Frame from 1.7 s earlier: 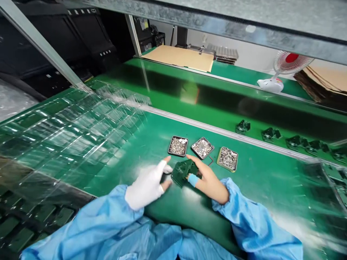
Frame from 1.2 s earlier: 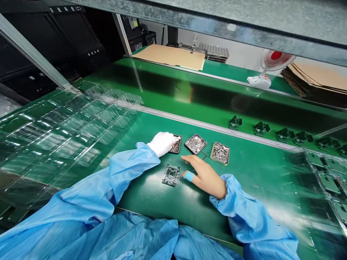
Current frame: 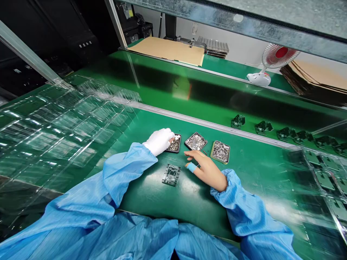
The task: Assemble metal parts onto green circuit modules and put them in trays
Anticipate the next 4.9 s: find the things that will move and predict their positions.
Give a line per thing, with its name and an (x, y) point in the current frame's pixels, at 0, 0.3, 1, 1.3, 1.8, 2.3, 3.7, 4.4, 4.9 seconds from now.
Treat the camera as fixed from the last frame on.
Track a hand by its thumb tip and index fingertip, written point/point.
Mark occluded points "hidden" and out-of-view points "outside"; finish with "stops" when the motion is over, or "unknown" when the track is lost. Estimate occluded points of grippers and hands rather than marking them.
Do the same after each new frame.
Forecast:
left hand: (172, 139)/(172, 140) (174, 142)/(173, 143) (179, 150)/(177, 154) (174, 159)/(175, 156) (171, 178)/(173, 175) (171, 178)/(170, 183) (171, 170)/(175, 164) (172, 170)/(175, 165) (178, 183)/(176, 159)
right hand: (188, 165)/(183, 154) (188, 165)/(183, 155) (184, 155)/(182, 154) (184, 158)/(182, 161) (177, 176)/(176, 180) (177, 180)/(175, 183) (177, 171)/(176, 173) (181, 172)/(174, 166) (181, 167)/(178, 167)

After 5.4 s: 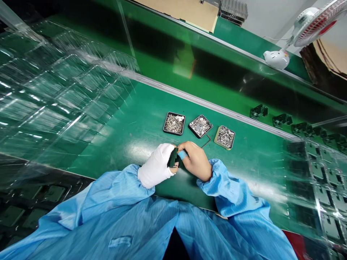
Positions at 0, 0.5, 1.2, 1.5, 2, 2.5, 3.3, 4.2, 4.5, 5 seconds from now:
black L-shaped hex key: (205, 143) (205, 143) (205, 143) (205, 143) (205, 143) (205, 143) (205, 145) (198, 154) stops
left hand: (176, 162)/(177, 153) (177, 160)/(176, 141) (183, 152)/(178, 156) (177, 157)/(170, 166) (178, 161)/(182, 149) (180, 165)/(182, 149) (177, 163)/(175, 141) (172, 167)/(175, 151) stops
right hand: (181, 153)/(178, 154) (205, 129)/(199, 129) (183, 155)/(178, 157) (180, 160)/(181, 162) (187, 151)/(185, 154) (186, 152)/(181, 151) (195, 153)/(189, 151) (193, 160)/(188, 161) stops

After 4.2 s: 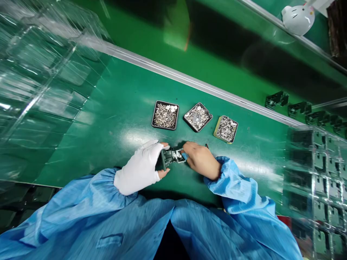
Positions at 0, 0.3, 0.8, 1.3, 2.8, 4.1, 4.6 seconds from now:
left hand: (165, 165)/(169, 147) (164, 166)/(168, 148) (165, 165)/(168, 147) (164, 164)/(168, 146) (168, 166)/(169, 147) (181, 148)/(180, 145) (168, 150)/(173, 143)
right hand: (189, 155)/(184, 157) (188, 156)/(184, 158) (190, 156)/(183, 157) (191, 156)/(183, 157) (186, 149)/(184, 150) (198, 143)/(192, 138) (182, 152)/(179, 154)

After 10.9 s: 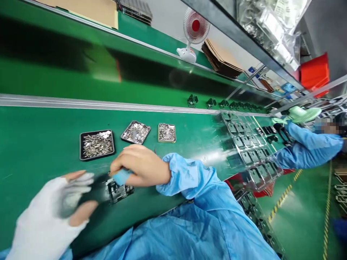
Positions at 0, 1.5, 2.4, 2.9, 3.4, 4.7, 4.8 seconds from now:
dark green circuit module: (119, 189) (115, 180) (119, 180) (123, 180) (121, 181) stops
black L-shaped hex key: (125, 162) (125, 162) (125, 162) (125, 162) (125, 162) (129, 153) (129, 153)
left hand: (107, 196)/(95, 167) (115, 181)/(121, 168) (116, 179)/(117, 175) (110, 174)/(110, 164) (125, 188)/(114, 164) (118, 189)/(118, 169) (118, 189)/(118, 169)
right hand: (113, 175)/(112, 176) (123, 177)/(122, 178) (131, 174)/(117, 175) (145, 134)/(140, 137) (142, 132)/(141, 135) (135, 172)/(126, 175) (135, 172)/(126, 175)

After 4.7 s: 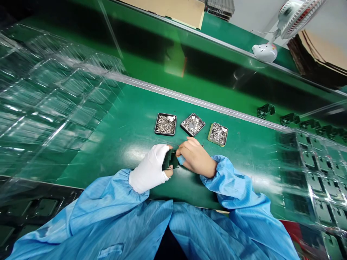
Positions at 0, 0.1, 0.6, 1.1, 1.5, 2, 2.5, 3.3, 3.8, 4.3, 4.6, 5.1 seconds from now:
dark green circuit module: (171, 160) (171, 160) (171, 160) (168, 163) (167, 168) (167, 161) (166, 157) (165, 157) (179, 152) (175, 153) (161, 155) hidden
black L-shaped hex key: (187, 141) (187, 141) (190, 145) (193, 150) (193, 150) (187, 145) (185, 150) (192, 145) stops
left hand: (168, 165)/(172, 150) (168, 165)/(172, 149) (168, 166)/(173, 150) (168, 160)/(169, 155) (165, 159)/(166, 161) (163, 171)/(162, 151) (159, 165)/(163, 148) (164, 169)/(162, 146) (171, 162)/(173, 143) (176, 158)/(175, 143) (161, 161)/(163, 147) (167, 169)/(173, 152)
right hand: (183, 158)/(177, 158) (183, 158)/(177, 158) (180, 155)/(177, 156) (177, 158)/(173, 157) (177, 161)/(171, 161) (187, 148)/(183, 148) (184, 156)/(177, 156) (177, 154)/(179, 154) (223, 133)/(218, 133) (227, 135)/(222, 134) (226, 136)/(221, 135) (229, 134)/(225, 130)

